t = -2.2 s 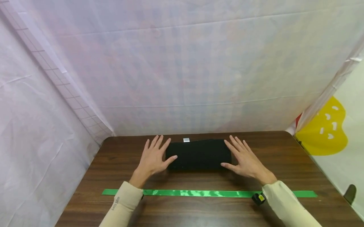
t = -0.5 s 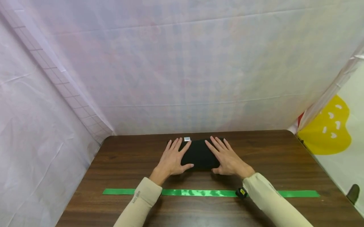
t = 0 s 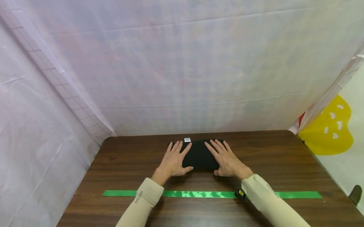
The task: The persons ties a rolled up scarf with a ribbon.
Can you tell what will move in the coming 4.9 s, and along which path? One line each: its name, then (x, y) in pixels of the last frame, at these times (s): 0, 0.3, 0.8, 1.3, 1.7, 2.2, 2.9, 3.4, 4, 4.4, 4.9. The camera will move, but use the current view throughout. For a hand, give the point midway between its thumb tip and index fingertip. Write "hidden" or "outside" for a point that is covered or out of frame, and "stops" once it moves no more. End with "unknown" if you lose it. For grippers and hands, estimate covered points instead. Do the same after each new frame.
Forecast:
black rolled-up scarf: (200, 155) (200, 155) (200, 155) (200, 154) (200, 153) (200, 153) (200, 153) (199, 154) (199, 152) (202, 154) (210, 156)
left hand: (197, 154) (196, 154) (195, 155) (194, 155) (195, 154) (195, 152) (194, 153) (193, 152) (193, 148) (194, 146) (197, 147)
right hand: (213, 157) (215, 156) (215, 154) (215, 152) (215, 151) (215, 152) (215, 151) (215, 153) (214, 156) (213, 161) (212, 165)

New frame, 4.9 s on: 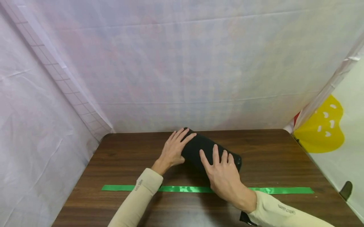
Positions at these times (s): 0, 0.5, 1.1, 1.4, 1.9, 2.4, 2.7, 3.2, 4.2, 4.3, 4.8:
black rolled-up scarf: (207, 152) (212, 161) (207, 169) (207, 173) (207, 175) (209, 178) stops
left hand: (195, 144) (200, 149) (204, 156) (202, 156) (205, 157) (207, 156) (208, 157) (209, 159) stops
right hand: (209, 161) (211, 173) (201, 184) (199, 187) (199, 188) (198, 192) (197, 188) (196, 200) (197, 204) (197, 204) (200, 203)

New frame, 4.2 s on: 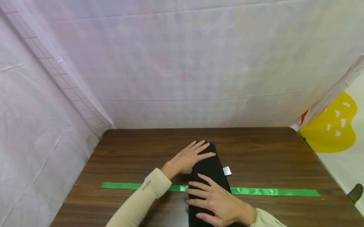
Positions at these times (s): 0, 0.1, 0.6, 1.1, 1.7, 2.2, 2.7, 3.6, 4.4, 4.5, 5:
left hand: (210, 160) (210, 160) (210, 159) (206, 156) (201, 154) (199, 153) (192, 156) (183, 168) (179, 185) (179, 186) (178, 188)
right hand: (197, 206) (197, 206) (200, 205) (200, 207) (200, 205) (210, 193) (224, 178) (241, 175) (247, 187) stops

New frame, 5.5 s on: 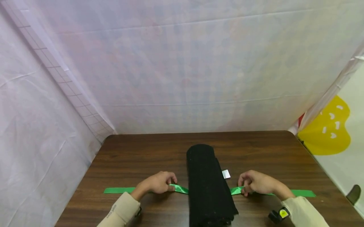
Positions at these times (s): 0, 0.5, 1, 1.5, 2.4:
green satin ribbon: (184, 190) (184, 185) (185, 181) (185, 178) (184, 173)
left hand: (181, 185) (180, 181) (179, 177) (179, 173) (184, 163)
right hand: (246, 188) (245, 184) (243, 180) (241, 171) (239, 166)

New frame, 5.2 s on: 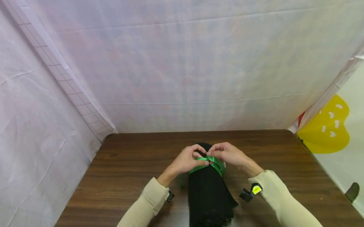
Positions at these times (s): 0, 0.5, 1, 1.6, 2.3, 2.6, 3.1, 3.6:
green satin ribbon: (210, 161) (209, 159) (207, 155) (204, 160) (206, 160) (208, 162) stops
left hand: (213, 158) (213, 159) (211, 156) (207, 155) (203, 151) (200, 151) (194, 150) (184, 150)
right hand: (212, 153) (211, 153) (210, 159) (211, 159) (216, 156) (219, 155) (227, 152) (236, 150)

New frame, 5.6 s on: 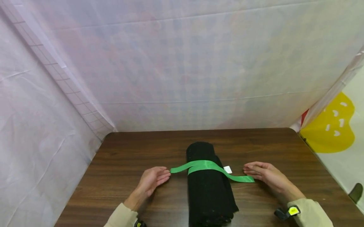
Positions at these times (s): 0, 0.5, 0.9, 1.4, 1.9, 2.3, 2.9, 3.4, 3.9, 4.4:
left hand: (170, 167) (173, 156) (186, 150) (193, 155) (194, 160) (191, 159) (188, 163) (185, 166) (184, 169) (182, 173)
right hand: (250, 164) (242, 160) (229, 159) (225, 167) (228, 168) (230, 165) (229, 166) (230, 166) (232, 169) (232, 173)

